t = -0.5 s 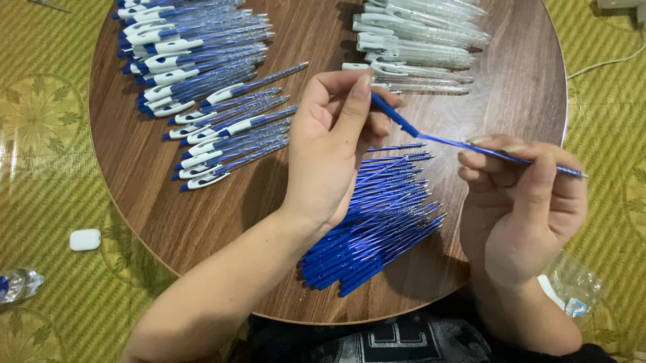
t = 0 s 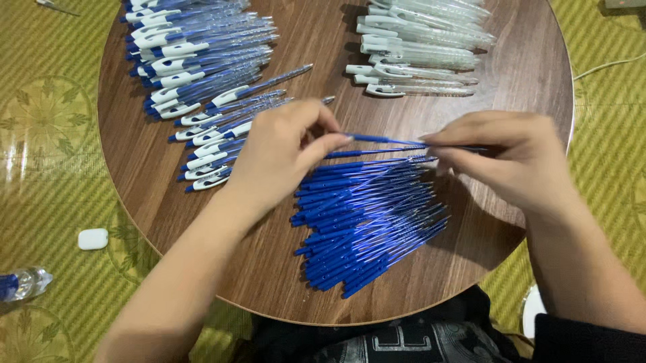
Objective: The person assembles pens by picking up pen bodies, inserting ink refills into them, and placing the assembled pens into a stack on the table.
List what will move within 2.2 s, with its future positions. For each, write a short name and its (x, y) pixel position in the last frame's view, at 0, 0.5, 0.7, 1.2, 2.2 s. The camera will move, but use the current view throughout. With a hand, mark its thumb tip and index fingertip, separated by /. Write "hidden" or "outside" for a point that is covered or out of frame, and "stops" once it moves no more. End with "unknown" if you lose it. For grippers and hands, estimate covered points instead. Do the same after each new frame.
blue ink refill: (409, 142) (378, 152) (371, 156) stops
clear pen body with white clip: (282, 116) (282, 116) (282, 116) (282, 100) (439, 9)
left hand: (350, 139)/(335, 138) (334, 160)/(329, 162) (323, 154)/(322, 153) (241, 55)/(245, 53) (293, 68)/(317, 104)
right hand: (432, 158)/(426, 143) (391, 160)/(382, 147) (376, 150)/(366, 143) (320, 98)/(328, 90) outside

